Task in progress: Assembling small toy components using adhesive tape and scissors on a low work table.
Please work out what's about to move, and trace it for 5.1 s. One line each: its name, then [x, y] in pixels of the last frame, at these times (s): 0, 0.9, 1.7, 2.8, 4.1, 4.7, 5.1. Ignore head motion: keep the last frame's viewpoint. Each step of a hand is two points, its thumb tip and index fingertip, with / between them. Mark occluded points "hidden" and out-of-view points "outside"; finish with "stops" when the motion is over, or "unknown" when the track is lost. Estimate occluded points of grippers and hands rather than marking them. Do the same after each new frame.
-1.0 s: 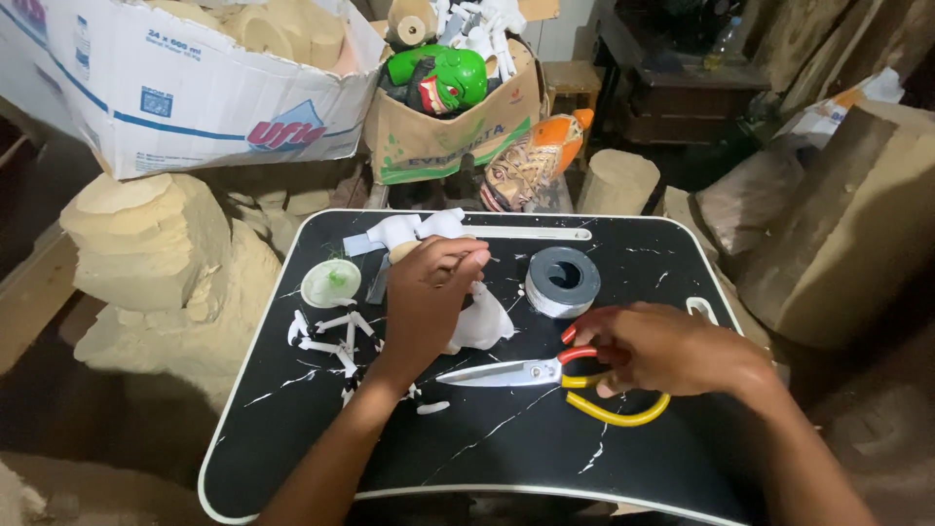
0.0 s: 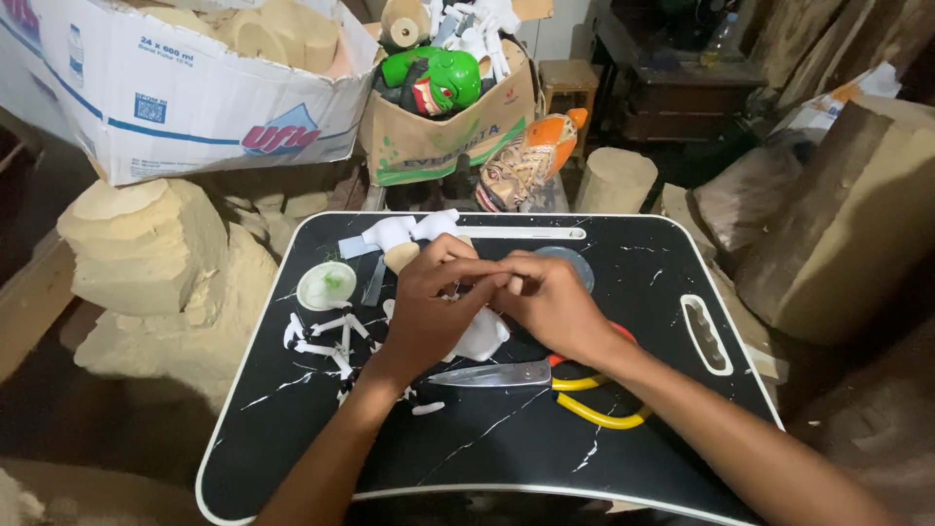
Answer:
left hand: [503, 275]/[505, 264] [512, 286]/[509, 278] [504, 292]/[494, 240] [509, 299]/[510, 264] [520, 296]/[519, 285] [508, 301]/[525, 297] [512, 299]/[526, 296]
right hand: [494, 301]/[477, 283] [512, 279]/[501, 264] [516, 275]/[502, 278] [536, 288]/[536, 295] [536, 291]/[523, 296] [531, 277]/[522, 290] [534, 287]/[527, 283]

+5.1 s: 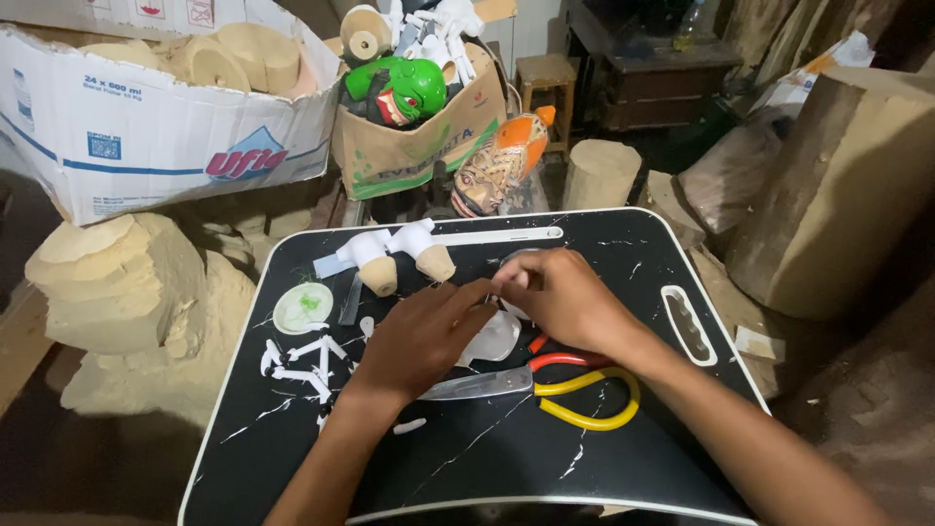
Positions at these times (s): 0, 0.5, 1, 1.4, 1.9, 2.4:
left hand: [479, 310]/[493, 305] [482, 306]/[487, 307] [473, 305]/[480, 311] [471, 305]/[478, 298] stops
right hand: [503, 294]/[496, 290] [498, 299]/[497, 298] [503, 308]/[501, 311] [500, 319]/[497, 317] [493, 309]/[488, 304] [500, 312]/[489, 304]

